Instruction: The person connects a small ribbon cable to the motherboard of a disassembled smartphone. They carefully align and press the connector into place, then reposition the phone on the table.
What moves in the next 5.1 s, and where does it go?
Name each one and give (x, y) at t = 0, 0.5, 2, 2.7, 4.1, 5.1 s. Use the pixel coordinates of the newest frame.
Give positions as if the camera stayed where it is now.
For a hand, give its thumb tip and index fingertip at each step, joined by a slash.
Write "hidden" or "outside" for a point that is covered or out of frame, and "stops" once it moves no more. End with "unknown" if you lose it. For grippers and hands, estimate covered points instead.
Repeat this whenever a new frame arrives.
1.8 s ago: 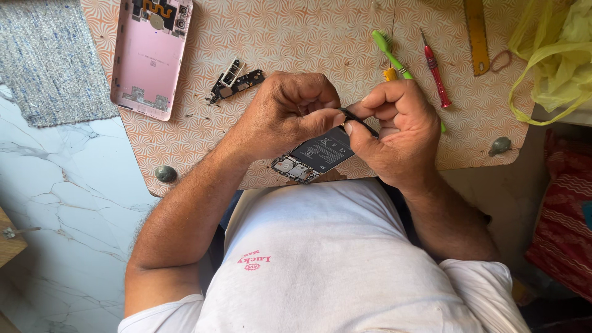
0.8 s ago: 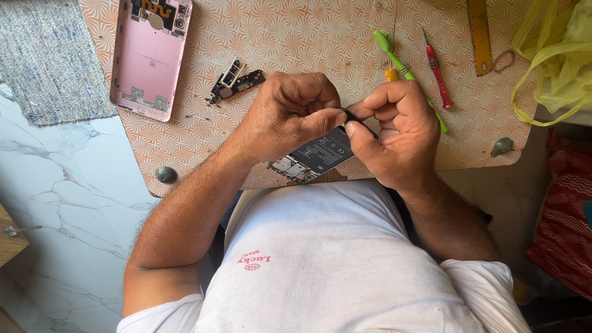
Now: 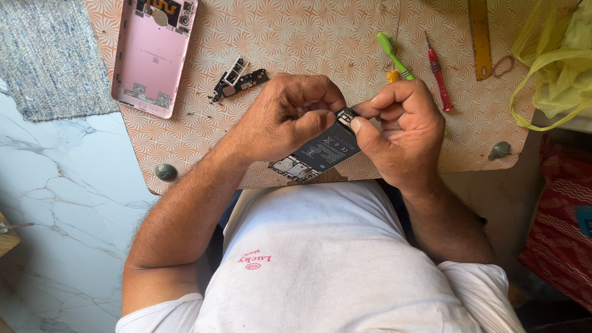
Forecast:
left hand: (327, 117)/(337, 115) (341, 121)/(350, 114) (339, 112)/(342, 110) (342, 113)/(339, 113) (346, 111)/(341, 116) (351, 119)/(344, 118)
right hand: (359, 119)/(376, 100) (372, 113)/(388, 100) (357, 128)/(381, 97) (350, 128)/(368, 105) (351, 126)/(359, 111) (366, 120)/(378, 98)

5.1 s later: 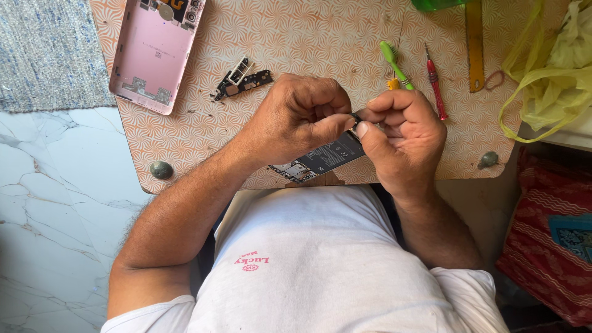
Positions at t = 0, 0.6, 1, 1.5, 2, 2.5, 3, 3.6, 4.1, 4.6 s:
left hand: (350, 122)/(343, 121) (356, 121)/(350, 122) (357, 119)/(350, 120) (357, 120)/(351, 119) (354, 122)/(348, 122) (357, 124)/(349, 124) (358, 123)/(351, 123) (355, 128)/(351, 124) (338, 129)/(352, 122) (354, 124)/(351, 124)

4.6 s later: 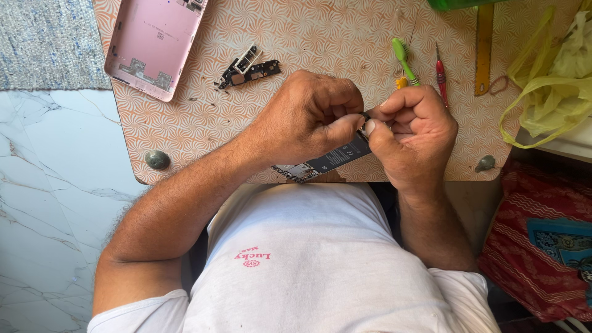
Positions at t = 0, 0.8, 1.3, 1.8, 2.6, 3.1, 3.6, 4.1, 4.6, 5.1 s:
right hand: (374, 120)/(386, 105) (373, 122)/(385, 105) (374, 121)/(387, 104) (371, 121)/(383, 105) (380, 120)/(380, 109) stops

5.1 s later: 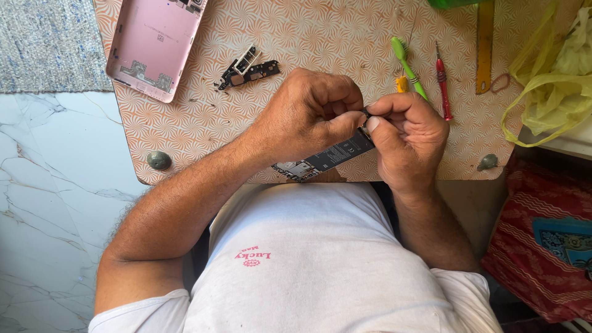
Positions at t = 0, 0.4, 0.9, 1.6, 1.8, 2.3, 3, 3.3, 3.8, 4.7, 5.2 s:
left hand: (359, 119)/(354, 118) (358, 119)/(355, 118) (357, 116)/(352, 116) (357, 119)/(352, 117) (356, 119)/(353, 117) (349, 114)/(354, 112) (349, 114)/(345, 114) (346, 113)/(341, 112) (344, 116)/(346, 105) (347, 109)/(346, 109) (346, 109)/(346, 104)
right hand: (376, 119)/(378, 107) (376, 119)/(378, 109) (374, 120)/(374, 108) (373, 118)/(375, 108) (373, 117)/(375, 107) (371, 119)/(376, 108) (358, 128)/(361, 109) (350, 132)/(356, 114) (349, 132)/(354, 115) (352, 128)/(357, 110) (350, 127)/(356, 111)

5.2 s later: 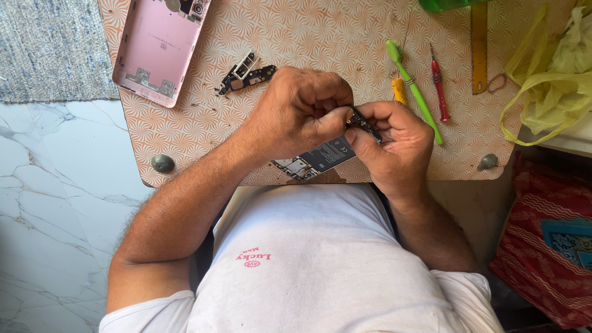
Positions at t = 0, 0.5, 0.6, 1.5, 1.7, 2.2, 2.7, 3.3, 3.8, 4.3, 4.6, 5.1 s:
opened smartphone with exposed black battery: (326, 148) (328, 149) (328, 149) (336, 155) (337, 155) (337, 156) (336, 154) (337, 156) (336, 159) stops
left hand: (345, 113)/(345, 109) (344, 115)/(342, 109) (346, 115)/(345, 111) (354, 123)/(355, 118) (358, 124)/(358, 118) (354, 124)/(356, 117) (354, 124)/(357, 116) (353, 125)/(356, 119) (354, 124)/(351, 123) (350, 125)/(346, 122) (349, 125)/(346, 120) (349, 122)/(343, 118)
right hand: (350, 131)/(356, 115) (359, 124)/(357, 114) (362, 123)/(359, 116) (371, 124)/(372, 123) (372, 127)/(373, 124) (372, 126)/(373, 124) (371, 127)/(372, 126) (371, 127)/(372, 126) (370, 129)/(370, 128) (362, 131)/(366, 127) (360, 129)/(365, 127) (355, 129)/(363, 125)

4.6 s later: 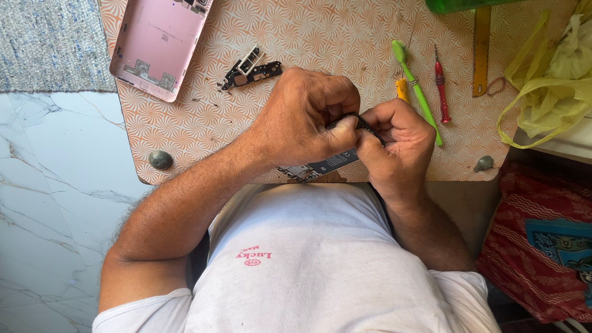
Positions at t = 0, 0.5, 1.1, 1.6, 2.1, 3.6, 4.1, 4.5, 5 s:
opened smartphone with exposed black battery: (330, 157) (329, 158) (322, 145) (322, 145) (325, 147) (332, 150) (336, 155) stops
left hand: (348, 124)/(345, 119) (347, 121)/(342, 117) (331, 107)/(340, 103) (338, 108)/(343, 105) (343, 111)/(348, 108) (346, 113)/(353, 107) (353, 120)/(360, 111) (354, 120)/(359, 116) (355, 128)/(360, 118)
right hand: (357, 129)/(363, 127) (353, 129)/(361, 124) (348, 119)/(353, 114) (350, 120)/(355, 117) (363, 118)/(359, 117) (367, 117)/(364, 114) (372, 126)/(368, 121) (380, 127)/(371, 121) (377, 128)/(373, 124)

